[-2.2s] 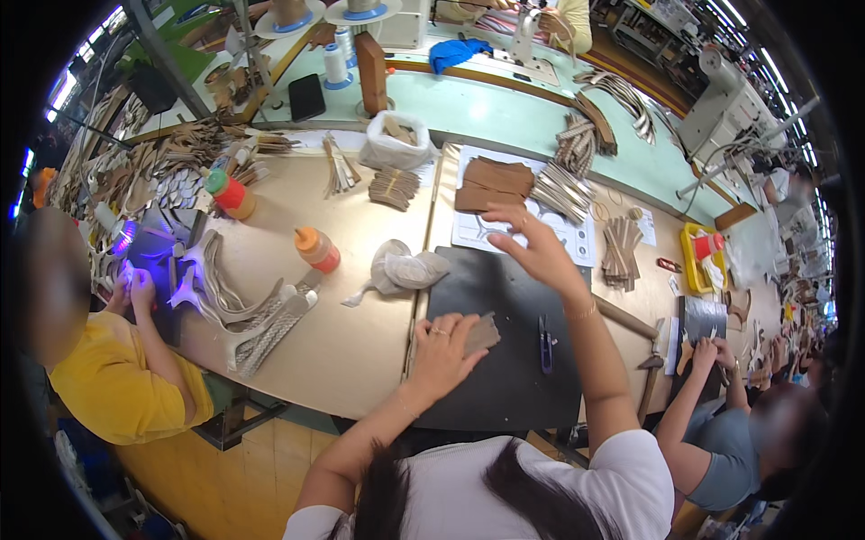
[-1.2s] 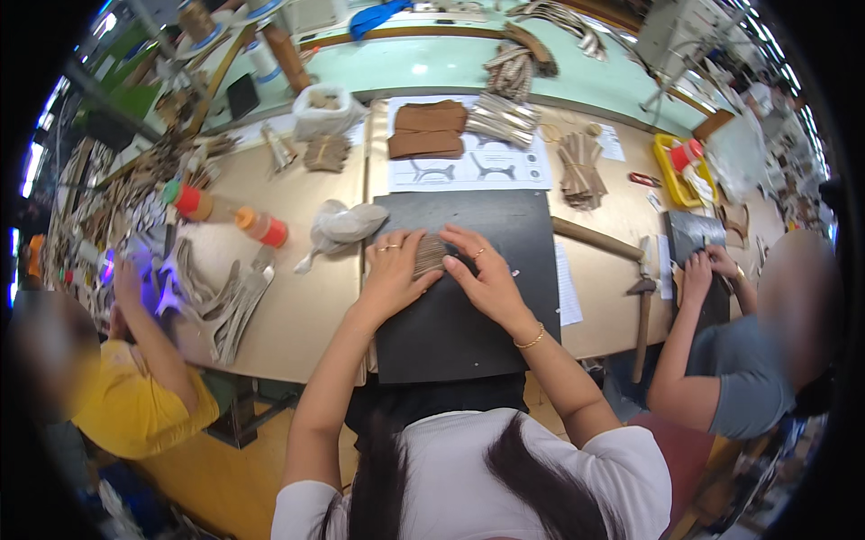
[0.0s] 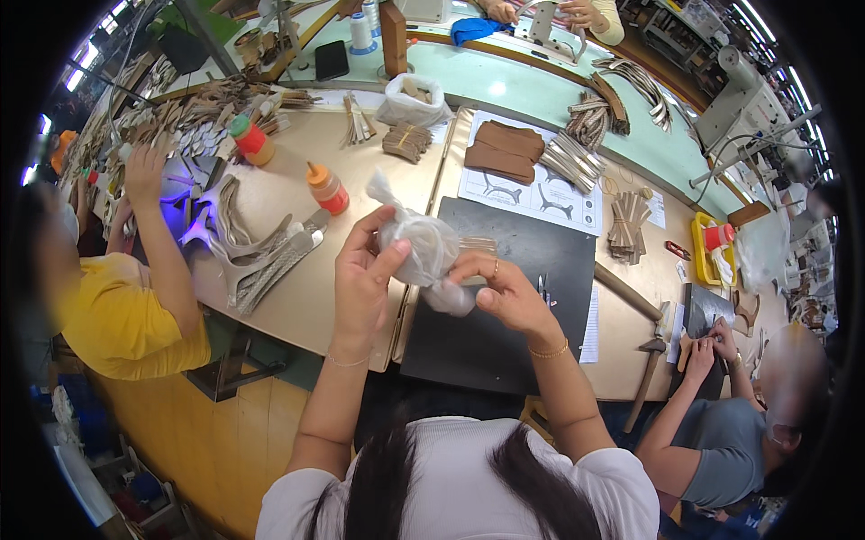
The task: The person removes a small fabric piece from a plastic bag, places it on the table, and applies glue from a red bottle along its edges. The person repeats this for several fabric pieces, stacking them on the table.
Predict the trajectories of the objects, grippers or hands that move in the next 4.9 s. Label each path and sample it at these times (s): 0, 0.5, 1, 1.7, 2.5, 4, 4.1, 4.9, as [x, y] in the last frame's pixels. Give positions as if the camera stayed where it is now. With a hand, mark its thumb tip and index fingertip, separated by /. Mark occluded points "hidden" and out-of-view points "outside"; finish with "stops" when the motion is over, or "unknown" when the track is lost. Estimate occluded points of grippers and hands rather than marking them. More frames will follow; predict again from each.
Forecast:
white plastic bag of small pieces: [426, 256] [440, 300] [436, 339] [454, 354] [455, 346] [443, 290] [447, 292] [475, 313]
left hand: [402, 240]/[389, 204] [430, 309]/[423, 272] [433, 306]/[426, 300] [451, 340]/[445, 314] [438, 329]/[437, 318] [432, 316]/[432, 308] [433, 319]/[434, 311] [458, 324]/[454, 312]
right hand: [463, 303]/[453, 287] [441, 247]/[443, 255] [449, 305]/[460, 295] [474, 336]/[479, 320] [455, 347]/[451, 309] [445, 329]/[456, 319] [447, 332]/[456, 320] [482, 325]/[483, 308]

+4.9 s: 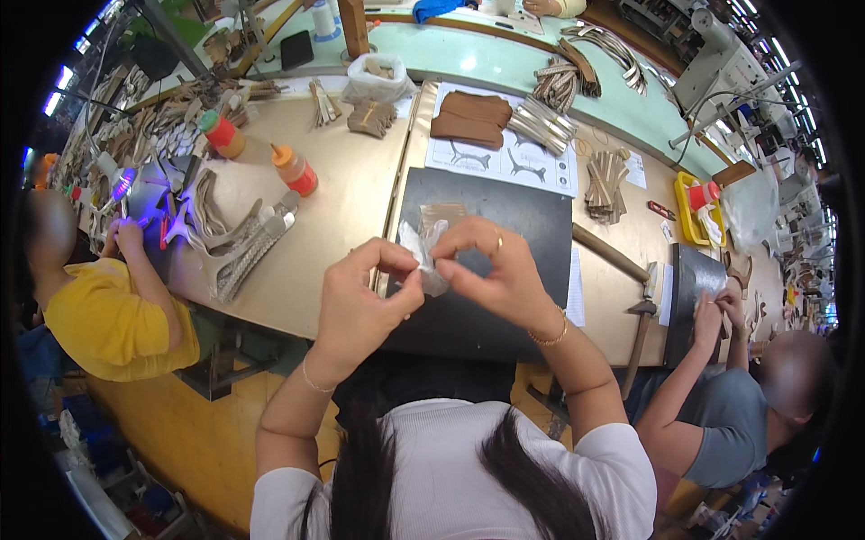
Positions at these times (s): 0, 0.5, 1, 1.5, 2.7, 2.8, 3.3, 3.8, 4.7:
white plastic bag of small pieces: [426, 263] [412, 302] [413, 308] [414, 305] [403, 306] [404, 300] [405, 298] [399, 315] [417, 253]
left hand: [415, 279]/[409, 267] [403, 275]/[397, 267] [404, 279]/[397, 272] [411, 270]/[408, 264] [395, 294]/[395, 290] [394, 290]/[393, 287] [395, 292]/[391, 288] [396, 288]/[374, 266] [391, 284]/[375, 267]
right hand: [438, 277]/[437, 260] [436, 283]/[427, 265] [422, 288]/[425, 279] [424, 280]/[425, 272] [425, 301]/[420, 297] [425, 299]/[425, 296] [413, 295]/[417, 291] [416, 291]/[414, 283] [416, 290]/[410, 279]

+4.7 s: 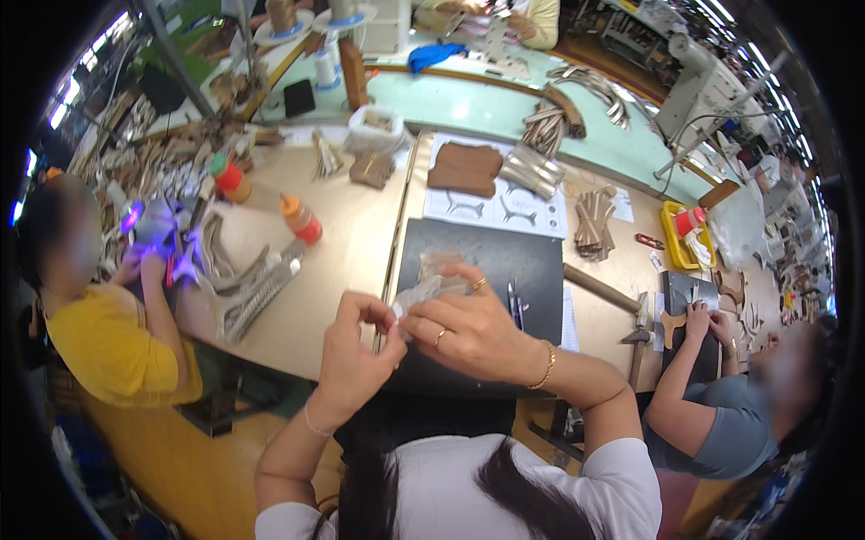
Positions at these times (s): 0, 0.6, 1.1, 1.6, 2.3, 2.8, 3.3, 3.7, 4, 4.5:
white plastic bag of small pieces: [419, 300] [399, 306] [400, 347] [396, 319] [439, 287] [432, 329] [419, 298] [427, 332] [420, 302] [410, 315]
left hand: [396, 328]/[381, 312] [389, 326]/[376, 303] [379, 319]/[373, 297] [446, 358]/[437, 307] [459, 334]/[433, 259] [439, 293]/[449, 276] [392, 268]/[408, 256] [430, 290]/[421, 268] [408, 287]/[404, 288] [383, 304]/[384, 291]
right hand: [419, 333]/[414, 323] [412, 331]/[405, 323] [418, 327]/[412, 312] [401, 333]/[377, 302] [424, 306]/[396, 263] [520, 207]/[532, 119] [429, 304]/[438, 276] [432, 304]/[435, 280] [453, 294]/[454, 267] [441, 304]/[430, 290]

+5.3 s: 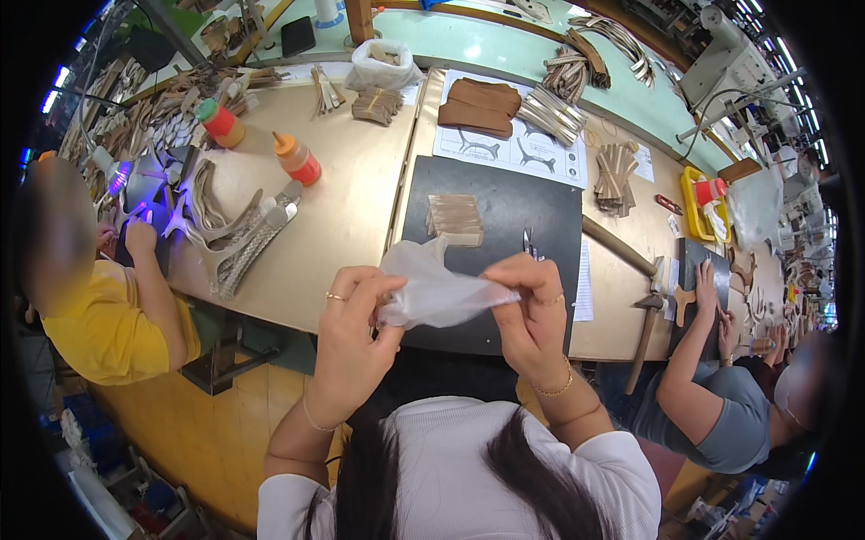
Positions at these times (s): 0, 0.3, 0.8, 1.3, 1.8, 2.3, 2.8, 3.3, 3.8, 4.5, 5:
white plastic bag of small pieces: [435, 288] [406, 309] [420, 297] [429, 291] [416, 290] [429, 294] [427, 298] [432, 296] [413, 206] [417, 104] [397, 113]
left hand: [394, 311]/[402, 288] [367, 317]/[377, 316] [352, 287]/[377, 284] [411, 321]/[382, 285] [361, 281]/[382, 275] [368, 275]/[389, 274] [398, 292]/[381, 274] [380, 319]/[393, 283] [353, 240]/[367, 187] [404, 136]/[388, 103] [386, 130]/[368, 107]
right hand: [476, 297]/[479, 280] [444, 337]/[439, 326] [483, 268]/[466, 275] [493, 255]/[475, 272] [450, 313]/[458, 295] [478, 266]/[471, 267] [452, 284]/[456, 285] [474, 283]/[464, 282] [469, 205]/[440, 176] [437, 92]/[420, 82] [416, 102]/[405, 88]

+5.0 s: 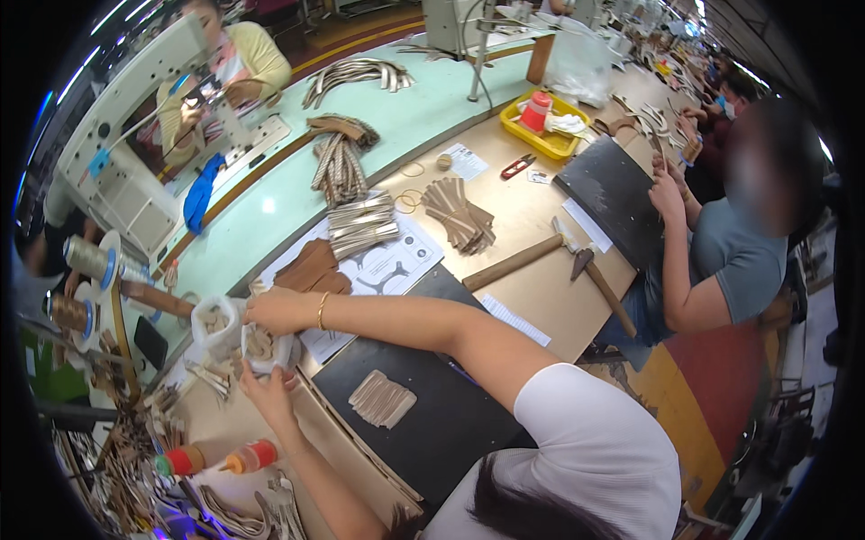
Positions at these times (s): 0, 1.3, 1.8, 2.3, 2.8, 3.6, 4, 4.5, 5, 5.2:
white plastic bag of small pieces: [266, 347] [253, 325] stops
stack of beige fabric pieces: [383, 400] [383, 400] [383, 400] [383, 400] [383, 400] [402, 398] [410, 429] [392, 413] [412, 412] [424, 419]
red glue bottle: [535, 112] [535, 112] [535, 112] [537, 107] [540, 109] [515, 136] [419, 359] [497, 411] [485, 362] [527, 362]
left hand: [274, 363]/[245, 355] [268, 349]/[233, 336] [273, 353]/[239, 340] [340, 428]/[285, 417] [421, 424]/[350, 384] [415, 407]/[385, 385] [406, 418]/[400, 406] [398, 403]/[384, 396] [418, 420]/[400, 410] [431, 426]/[413, 414]
right hand: [268, 323]/[251, 319] [240, 283]/[232, 286] [263, 292]/[240, 279] [497, 119]/[508, 111] [528, 103]/[550, 93] [507, 148]/[506, 115] [428, 357]/[418, 309] [507, 417]/[479, 352] [519, 341]/[502, 289] [547, 331]/[543, 243]

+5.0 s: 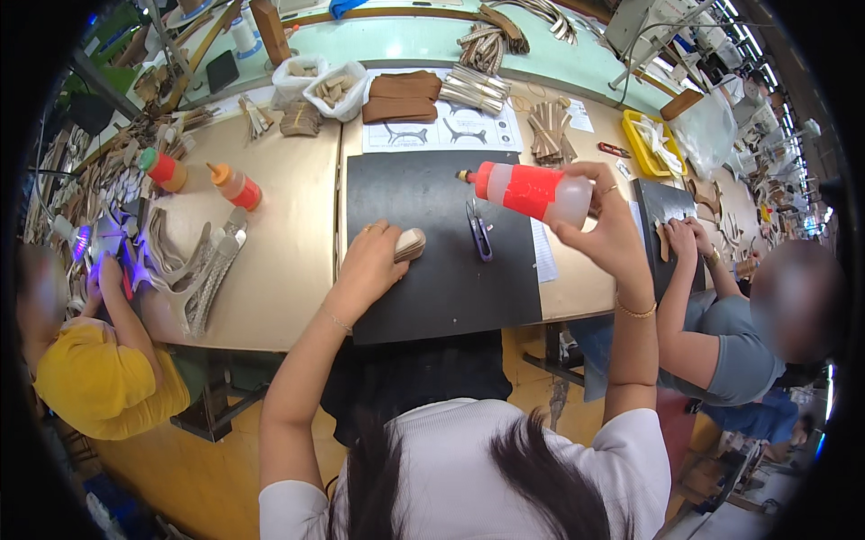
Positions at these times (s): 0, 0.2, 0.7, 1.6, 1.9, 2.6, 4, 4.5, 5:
stack of beige fabric pieces: [407, 246] [413, 258] [413, 256] [385, 197] [383, 189] [411, 267] [424, 274] [425, 269] [422, 266]
red glue bottle: [532, 192] [581, 186] [567, 196] [534, 205] [528, 218] [511, 233] hidden [533, 195] [512, 194]
left hand: [403, 263]/[396, 241] [410, 276]/[405, 252] [408, 270]/[402, 248] [386, 213]/[375, 194] [387, 203]/[376, 187] [411, 286]/[399, 251] [425, 291]/[413, 259] [425, 287]/[413, 255] [437, 317]/[437, 293]
right hand: [554, 224]/[568, 172] [597, 200]/[627, 141] [583, 206]/[561, 157] [543, 214]/[514, 190] [544, 224]/[518, 199] [491, 270]/[523, 201] unknown

